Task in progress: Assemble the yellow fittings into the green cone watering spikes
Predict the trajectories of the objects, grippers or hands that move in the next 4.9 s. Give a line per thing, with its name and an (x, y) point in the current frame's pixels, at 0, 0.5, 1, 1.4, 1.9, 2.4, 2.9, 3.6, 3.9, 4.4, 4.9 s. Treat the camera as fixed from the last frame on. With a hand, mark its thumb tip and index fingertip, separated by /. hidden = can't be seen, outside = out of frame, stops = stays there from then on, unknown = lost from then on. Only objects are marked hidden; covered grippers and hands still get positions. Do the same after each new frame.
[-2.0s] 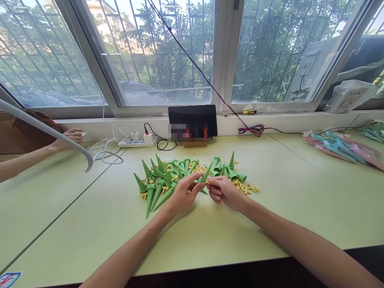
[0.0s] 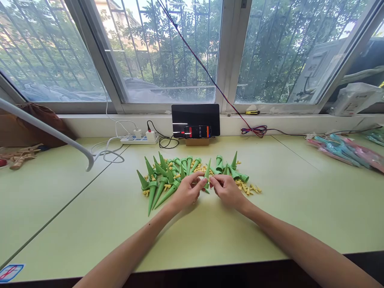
green cone watering spike: (207, 175) (207, 174) (208, 176) (208, 176) (206, 175) (207, 176) (204, 185) (202, 190) stops
yellow plastic fitting: (211, 179) (210, 181) (210, 184) (211, 184) (211, 182) (212, 182) (207, 187) stops
left hand: (210, 179)/(210, 180) (207, 177)/(207, 179) (208, 180)/(207, 187) (209, 181)/(208, 189) (207, 178)/(205, 184) (208, 180)/(206, 187) (205, 182)/(205, 181) (203, 181)/(205, 180) (203, 180)/(204, 181) (204, 181)/(204, 185) (204, 182)/(205, 187)
right hand: (210, 178)/(214, 190) (206, 182)/(216, 189) (206, 186)/(218, 192) (207, 187)/(214, 194) (208, 183)/(214, 191) (211, 181)/(216, 187) (208, 187)/(212, 192) (209, 184)/(209, 188) (213, 182)/(209, 178) (212, 182)/(210, 169) (213, 179)/(207, 169)

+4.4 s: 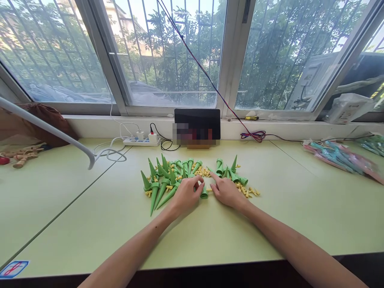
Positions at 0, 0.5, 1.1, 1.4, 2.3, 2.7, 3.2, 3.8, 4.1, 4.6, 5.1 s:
left hand: (205, 183)/(205, 187) (205, 184)/(206, 189) (206, 183)/(206, 189) (205, 183)/(205, 189) (206, 182)/(205, 189) (204, 180)/(204, 186) (202, 181)/(202, 189) (203, 182)/(202, 189) (203, 182)/(201, 189) (204, 182)/(201, 191) (203, 183)/(195, 192)
right hand: (212, 184)/(210, 172) (213, 182)/(208, 171) (212, 183)/(208, 177) (212, 182)/(207, 175) (212, 183)/(212, 185) (208, 183)/(207, 184) (206, 185)/(206, 185) (209, 181)/(210, 192) (207, 183)/(206, 186) (207, 184)/(206, 187) (210, 180)/(210, 186)

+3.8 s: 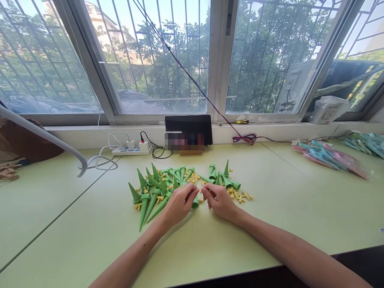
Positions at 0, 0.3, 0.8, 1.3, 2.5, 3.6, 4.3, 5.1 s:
green cone watering spike: (195, 201) (195, 201) (195, 201) (195, 201) (195, 203) (194, 191) stops
yellow plastic fitting: (201, 202) (201, 202) (201, 202) (201, 202) (201, 204) (198, 187) (200, 189) (200, 190)
left hand: (197, 190)/(196, 197) (197, 190)/(195, 198) (198, 190)/(195, 199) (197, 190)/(189, 201) (199, 200)/(200, 204) (195, 189)/(197, 185) (202, 195)/(201, 184) (199, 197)/(203, 187)
right hand: (202, 189)/(205, 199) (201, 190)/(201, 194) (201, 192)/(200, 194) (204, 187)/(204, 194) (205, 187)/(205, 192) (206, 186)/(206, 191) (204, 189)/(204, 190) (202, 191)/(202, 191)

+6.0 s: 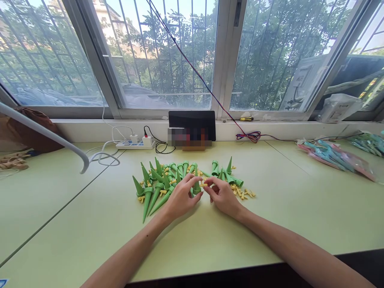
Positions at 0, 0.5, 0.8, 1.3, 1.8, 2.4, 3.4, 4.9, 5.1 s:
right hand: (204, 186)/(204, 187) (204, 184)/(205, 191) (205, 183)/(211, 196) (203, 189)/(203, 189) (203, 189)/(203, 191) (204, 189)/(206, 193) (203, 190)/(203, 188) (203, 189)/(203, 188) (203, 188)/(204, 193)

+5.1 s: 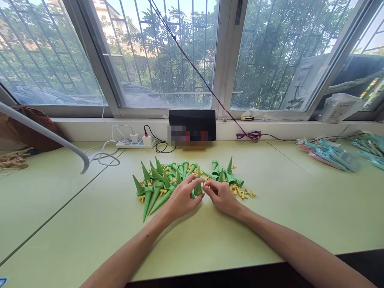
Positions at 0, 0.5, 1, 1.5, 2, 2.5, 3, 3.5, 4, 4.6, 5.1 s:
right hand: (204, 187)/(204, 192) (204, 187)/(209, 196) (204, 189)/(205, 194) (205, 187)/(212, 199) (204, 190)/(205, 195) (205, 186)/(210, 196) (205, 184)/(212, 197) (204, 186)/(210, 195) (205, 184)/(210, 195) (205, 184)/(213, 196) (205, 184)/(215, 196)

